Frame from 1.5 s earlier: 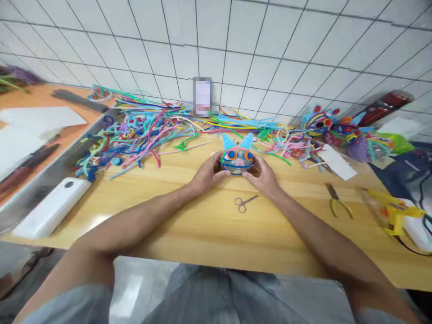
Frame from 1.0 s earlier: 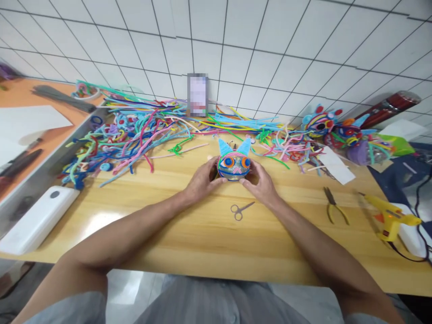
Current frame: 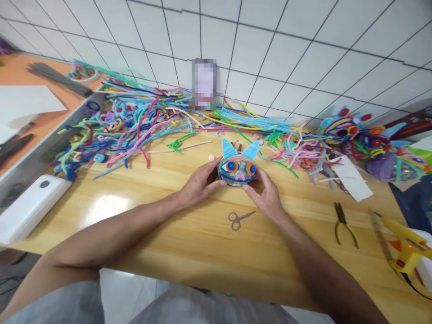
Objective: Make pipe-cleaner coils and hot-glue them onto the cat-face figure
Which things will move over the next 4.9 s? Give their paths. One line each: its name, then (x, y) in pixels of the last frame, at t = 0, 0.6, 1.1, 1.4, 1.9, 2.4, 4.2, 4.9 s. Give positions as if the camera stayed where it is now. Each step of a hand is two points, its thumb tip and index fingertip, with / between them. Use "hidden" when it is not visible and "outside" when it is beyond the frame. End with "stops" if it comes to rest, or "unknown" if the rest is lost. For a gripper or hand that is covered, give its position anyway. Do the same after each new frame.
left hand: (226, 185)/(226, 158) (227, 187)/(221, 155) (203, 167)/(206, 151) (220, 177)/(214, 155) (221, 181)/(217, 156) (206, 158)/(206, 156) (210, 156)/(210, 157) (206, 151)/(207, 153)
right hand: (242, 184)/(249, 166) (240, 187)/(250, 164) (246, 187)/(257, 165) (244, 187)/(255, 164) (243, 187)/(255, 163) (259, 179)/(257, 163) outside (286, 227)/(282, 231)

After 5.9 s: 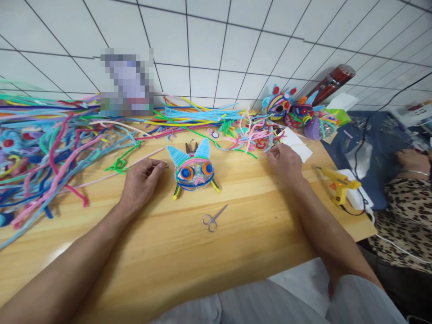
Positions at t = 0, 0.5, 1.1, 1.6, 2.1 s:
lilac pipe cleaner: (269, 147) (270, 150) (260, 157) (246, 183) (245, 177)
left hand: (164, 164)/(166, 167) (164, 164)/(167, 167) (135, 154)/(142, 160) (252, 197)/(249, 201) (252, 183)/(255, 191)
right hand: (270, 153)/(269, 153) (265, 154)/(265, 157) (263, 161)/(263, 161) (247, 183)/(248, 180) (245, 177)/(249, 181)

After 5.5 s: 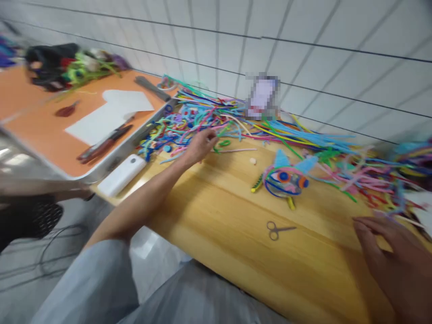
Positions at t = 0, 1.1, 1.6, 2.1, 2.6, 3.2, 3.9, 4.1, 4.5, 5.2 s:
green pipe cleaner: (221, 135) (238, 153) (223, 137) stops
left hand: (216, 140)/(215, 142) (231, 159)/(228, 160) (179, 152)/(177, 155) (182, 151)/(183, 148) (170, 145)/(174, 148) (159, 137)/(161, 138) (207, 142)/(199, 128) (215, 141)/(206, 128) (153, 134)/(155, 136) (151, 130)/(152, 132)
right hand: (354, 223)/(352, 224) (275, 228)/(274, 221) (268, 228)/(266, 227) (270, 232)/(266, 229) (262, 242)/(256, 240) (252, 240)/(248, 238) (253, 237)/(248, 236) (254, 237)/(249, 236) (259, 240)/(254, 238) (260, 238)/(254, 236)

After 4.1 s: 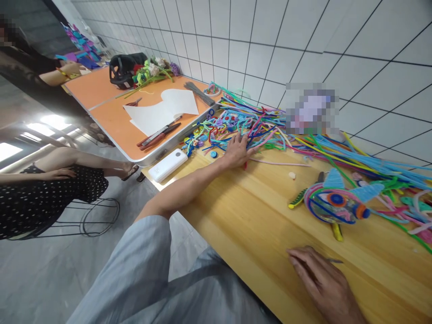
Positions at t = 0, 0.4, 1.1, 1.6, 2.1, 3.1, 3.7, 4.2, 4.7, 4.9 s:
dark blue pipe cleaner: hidden hidden hidden hidden hidden (214, 129) (232, 150) (238, 148) (267, 188) (282, 197)
left hand: (254, 149)/(247, 135) (200, 135)/(199, 136) (198, 131)/(198, 132) (203, 128)/(203, 130) (203, 150)/(205, 144) (215, 131)/(213, 135) (234, 150)/(232, 152) (223, 143)/(222, 145) (272, 189)/(262, 192) (285, 200)/(271, 201)
right hand: (296, 259)/(288, 256) (303, 264)/(294, 260) (303, 262)/(294, 258) (302, 263)/(294, 260) (302, 261)/(293, 259) (287, 246)/(281, 249) (233, 145)/(235, 150) (251, 138)/(252, 149) (270, 184)/(267, 184) (282, 208)/(285, 198)

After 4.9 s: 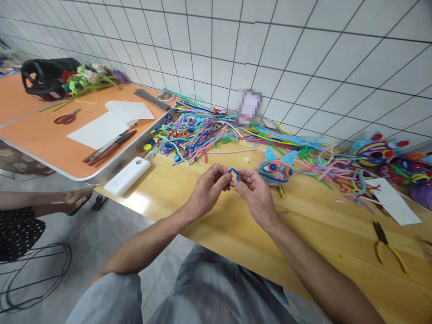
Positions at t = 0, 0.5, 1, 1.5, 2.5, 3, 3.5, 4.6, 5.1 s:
dark blue pipe cleaner: (234, 173) (260, 211) (266, 247) (265, 241) (263, 229) (295, 229) hidden (280, 212) (274, 208)
left hand: (234, 173)/(227, 179) (266, 202)/(253, 210) (264, 234)/(252, 243) (269, 290)/(242, 303) (249, 204)/(253, 209) (272, 221)/(272, 218) (283, 217)/(276, 220) (274, 200)/(275, 203) (272, 203)/(273, 208)
right hand: (234, 180)/(238, 174) (261, 205)/(264, 196) (271, 241)/(270, 241) (263, 302)/(265, 295) (278, 218)/(268, 222) (309, 196)/(302, 193) (273, 218)/(266, 196) (279, 207)/(277, 223) (274, 209)/(277, 228)

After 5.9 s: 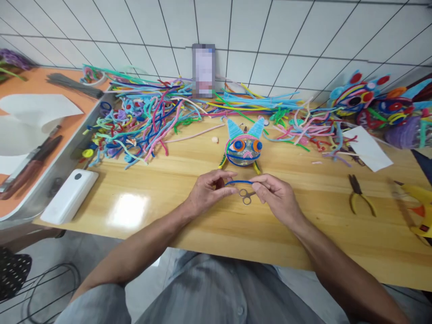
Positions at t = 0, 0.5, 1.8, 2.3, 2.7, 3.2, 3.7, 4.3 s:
dark blue pipe cleaner: (240, 182) (245, 188) (246, 136) (250, 137) stops
left hand: (238, 191)/(237, 176) (242, 192)/(241, 191) (243, 157)/(237, 130) (238, 156)/(244, 133) (238, 156)/(246, 136) (239, 156)/(246, 137) (238, 157)/(244, 140) (239, 157)/(245, 141)
right hand: (252, 184)/(246, 184) (247, 188)/(246, 190) (265, 141)/(262, 140) (264, 140)/(257, 141) (264, 141)/(257, 143) (264, 142)/(257, 142) (265, 140)/(256, 140) (263, 137)/(259, 141)

